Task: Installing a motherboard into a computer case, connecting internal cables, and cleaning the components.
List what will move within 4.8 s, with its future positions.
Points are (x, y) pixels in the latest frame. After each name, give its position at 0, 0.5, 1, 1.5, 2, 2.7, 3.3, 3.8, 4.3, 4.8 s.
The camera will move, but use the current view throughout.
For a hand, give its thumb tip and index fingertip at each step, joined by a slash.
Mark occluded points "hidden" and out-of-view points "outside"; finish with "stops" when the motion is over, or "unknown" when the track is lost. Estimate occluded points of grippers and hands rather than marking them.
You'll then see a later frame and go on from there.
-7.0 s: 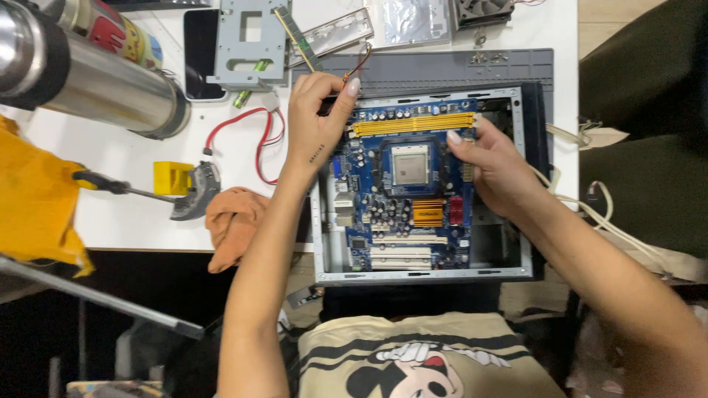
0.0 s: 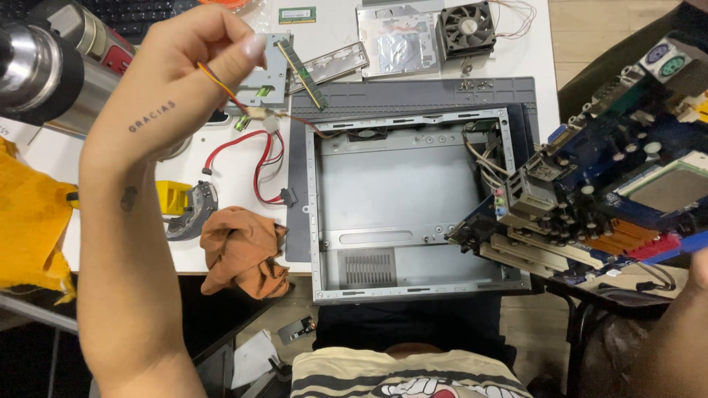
blue motherboard: hidden hidden hidden (584, 174) (483, 152) (394, 203) stops
thin red, yellow and black fan cable: (249, 111) (262, 112) (293, 146) (284, 141) (296, 106) (301, 105) (301, 105) (296, 108) (306, 111) (309, 112)
left hand: (259, 42)/(249, 65) (212, 137)/(202, 136) (311, 178)/(290, 171) (296, 144)/(271, 143) (295, 101)/(283, 97) (297, 102)/(276, 122) (296, 104)/(284, 130) (292, 107)/(296, 127) (309, 115)/(312, 113) (309, 117)/(314, 115)

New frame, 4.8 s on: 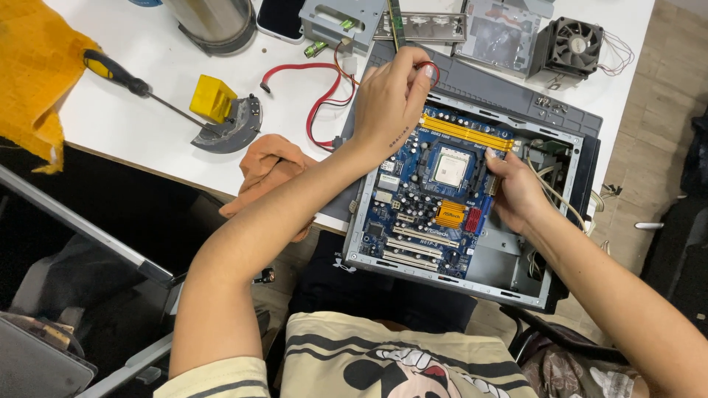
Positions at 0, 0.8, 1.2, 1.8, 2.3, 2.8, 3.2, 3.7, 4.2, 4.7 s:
blue motherboard: (440, 190) (443, 193) (445, 189) (444, 188) (450, 189) (442, 187) (443, 190) (443, 197) (443, 207) (444, 210)
thin red, yellow and black fan cable: (420, 64) (426, 74) (413, 59) (397, 56) (386, 66) stops
left hand: (426, 69)/(427, 70) (436, 77)/(434, 73) (421, 61)/(423, 59) (401, 56)/(407, 55) (396, 86)/(387, 42) (364, 190)/(370, 178) (366, 186)/(373, 170) (364, 170)/(375, 156) (358, 168)/(364, 165) (377, 168)/(371, 153)
right hand: (487, 154)/(480, 148) (432, 184)/(436, 144) (417, 187)/(424, 139) (420, 180)/(425, 142) (439, 185)/(444, 155) (482, 237)/(495, 211) (476, 230)/(483, 225) (478, 226)/(485, 227) (478, 233)/(487, 230) (472, 231)/(483, 230)

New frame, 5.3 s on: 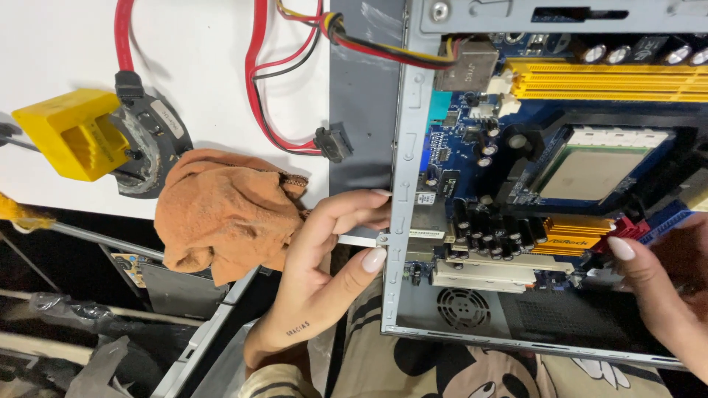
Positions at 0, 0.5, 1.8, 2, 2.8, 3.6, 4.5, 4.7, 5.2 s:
blue motherboard: (559, 182) (560, 182) (545, 172) (543, 176) (550, 177) (551, 207) (560, 258) stops
thin red, yellow and black fan cable: (334, 29) (334, 29) (334, 29) (334, 29) (334, 29) (334, 29) outside outside outside
left hand: (378, 254)/(379, 198) (394, 264)/(383, 185) (387, 282)/(375, 219) (388, 276)/(374, 219) (396, 272)/(385, 212) (403, 290)/(391, 221) (458, 33)/(408, 38) outside/(390, 20) (499, 50)/(403, 58)
right hand: (614, 241)/(649, 225) (609, 240)/(621, 240) (604, 248)/(650, 260) (608, 254)/(640, 252) (641, 229)/(667, 232) (657, 231)/(677, 238) (691, 277)/(681, 260) (699, 270)/(680, 257) (700, 265)/(681, 250)

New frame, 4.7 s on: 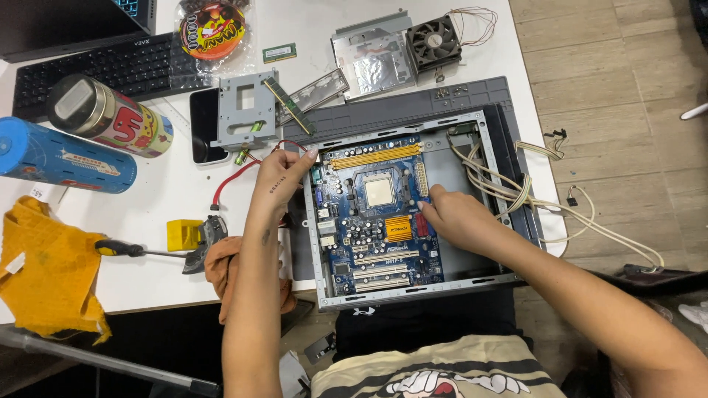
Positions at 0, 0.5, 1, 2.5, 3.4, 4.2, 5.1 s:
right hand: (422, 203)/(434, 213) (420, 200)/(437, 213) (401, 258)/(396, 251) (403, 170)/(424, 183) (390, 160)/(417, 172) (394, 168)/(422, 172) (392, 163)/(418, 169)

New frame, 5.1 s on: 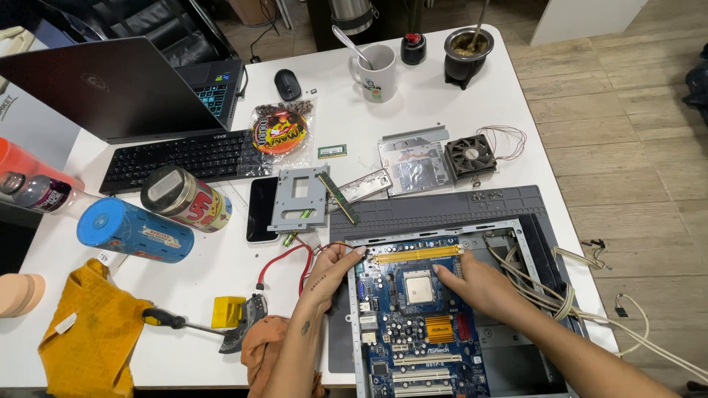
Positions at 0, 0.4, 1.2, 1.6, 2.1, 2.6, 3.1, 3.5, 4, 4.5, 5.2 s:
left hand: (362, 247)/(351, 259) (356, 244)/(348, 255) (362, 251)/(347, 258) (363, 252)/(348, 258) (364, 249)/(350, 263) (365, 249)/(353, 263) (364, 245)/(357, 258) (366, 243)/(360, 254) (365, 244)/(351, 243) (365, 237)/(362, 233) (361, 236)/(358, 234)
right hand: (436, 266)/(459, 271) (436, 266)/(460, 267) (427, 253)/(447, 249) (426, 253)/(444, 249) (426, 253)/(442, 248) (425, 253)/(441, 248) (433, 252)/(448, 247) (435, 252)/(449, 252) (472, 240)/(467, 245) (454, 253)/(458, 251) (455, 257)/(458, 254)

